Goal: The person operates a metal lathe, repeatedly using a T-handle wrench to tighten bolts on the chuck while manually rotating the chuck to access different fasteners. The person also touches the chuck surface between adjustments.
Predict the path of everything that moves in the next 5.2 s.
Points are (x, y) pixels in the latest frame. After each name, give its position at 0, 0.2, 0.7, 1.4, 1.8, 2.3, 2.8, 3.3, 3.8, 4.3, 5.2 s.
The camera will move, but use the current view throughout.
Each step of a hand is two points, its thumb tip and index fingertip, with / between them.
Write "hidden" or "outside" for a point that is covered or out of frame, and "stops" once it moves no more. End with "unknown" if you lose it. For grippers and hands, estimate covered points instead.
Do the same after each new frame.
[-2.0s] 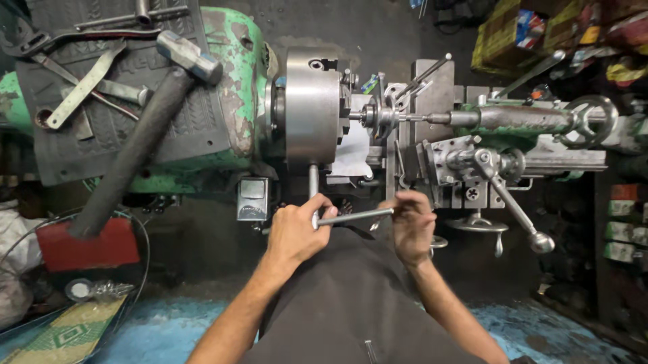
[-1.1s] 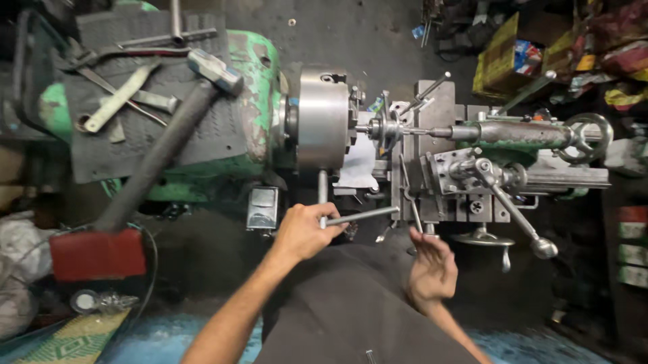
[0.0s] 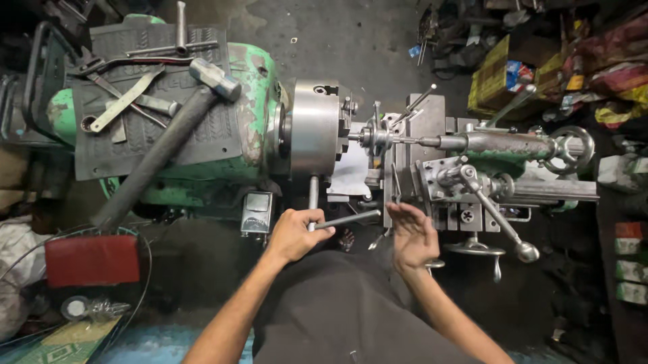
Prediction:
steel T-handle chuck wrench: (323, 222) (319, 227) (305, 224) (304, 229) (304, 228) (299, 233) (300, 231) (315, 232) (316, 221) (325, 216) (336, 235)
left hand: (332, 231)/(320, 232) (329, 235)/(316, 234) (321, 232)/(310, 239) (321, 233)/(309, 241) (319, 233)/(308, 241) (313, 233)/(303, 241) (313, 230)/(303, 238) (320, 230)/(310, 236) (329, 223)/(322, 225) (334, 222)/(325, 222) (335, 238)/(338, 236)
right hand: (433, 213)/(405, 198) (426, 199)/(393, 190) (407, 163)/(397, 159) (385, 119)/(375, 124) (386, 119)/(372, 126) (386, 120)/(374, 122) (386, 120)/(377, 119) (389, 120)/(378, 118) (335, 193)/(339, 187) (356, 186)/(394, 190) (390, 199)/(416, 221)

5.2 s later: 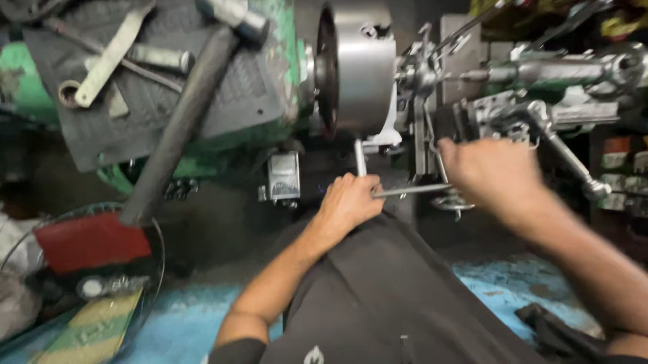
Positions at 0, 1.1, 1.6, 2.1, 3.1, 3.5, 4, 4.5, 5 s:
steel T-handle chuck wrench: (380, 192) (369, 193) (369, 194) (371, 194) (362, 207) (404, 80) (415, 68) (419, 86) (378, 184)
round steel lathe chuck: (361, 69) (361, 69) (361, 69) (361, 69) (361, 69) (361, 69) (361, 69) (358, 98) (362, 70)
left hand: (375, 194)/(376, 191) (375, 198)/(361, 195) (375, 190)/(359, 193) (368, 186)/(350, 189) (358, 208)/(353, 202) (357, 61)/(354, 77) (380, 31)/(363, 55) (396, 52)/(382, 61) (388, 157)/(390, 152)
right hand: (448, 148)/(474, 169) (523, 141)/(536, 165) (510, 163)/(510, 161) (471, 153)/(470, 171) (391, 212)/(393, 206) (573, 179)/(608, 158) (477, 195)/(502, 181) (459, 202)/(476, 199) (608, 150)/(563, 143)

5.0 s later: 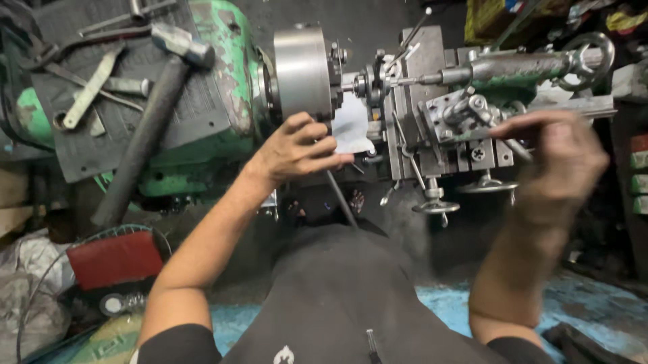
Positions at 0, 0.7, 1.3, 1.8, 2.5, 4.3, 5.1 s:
steel T-handle chuck wrench: (333, 184) (312, 168) (315, 164) (318, 158) (319, 184) (318, 192) (320, 194)
left hand: (342, 159)/(340, 154) (239, 165)/(246, 156) (216, 194)/(229, 212) (239, 154)/(252, 179) (244, 190)/(257, 204) (213, 226)/(235, 179) (264, 200)/(296, 211)
right hand: (520, 131)/(486, 129) (261, 190)/(244, 194) (406, 124)/(388, 125) (366, 117)/(385, 138) (435, 114)/(424, 131) (356, 164)/(355, 180) (439, 183)/(417, 162)

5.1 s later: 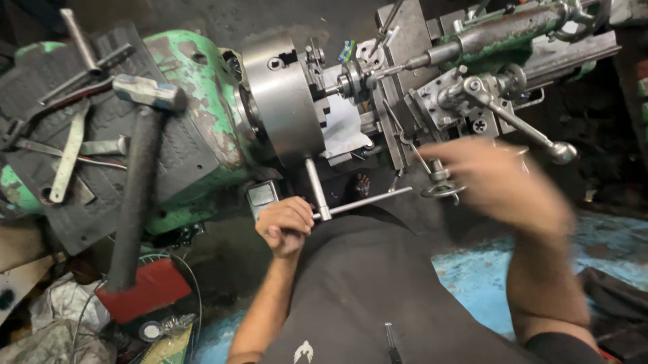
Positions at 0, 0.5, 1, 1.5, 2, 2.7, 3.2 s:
steel T-handle chuck wrench: (326, 209) (327, 210) (327, 207) (328, 208) (326, 208) (358, 223) (374, 211)
left hand: (272, 230)/(306, 229) (245, 219)/(286, 228) (243, 211)/(282, 226) (239, 209)/(276, 205) (245, 199)/(269, 221) (277, 214)/(250, 213) (268, 215)/(240, 218)
right hand: (446, 175)/(419, 156) (436, 147)/(418, 160) (420, 147)/(403, 167) (382, 143)/(377, 165) (371, 137)/(368, 158) (348, 239)/(344, 231) (368, 222)/(365, 216)

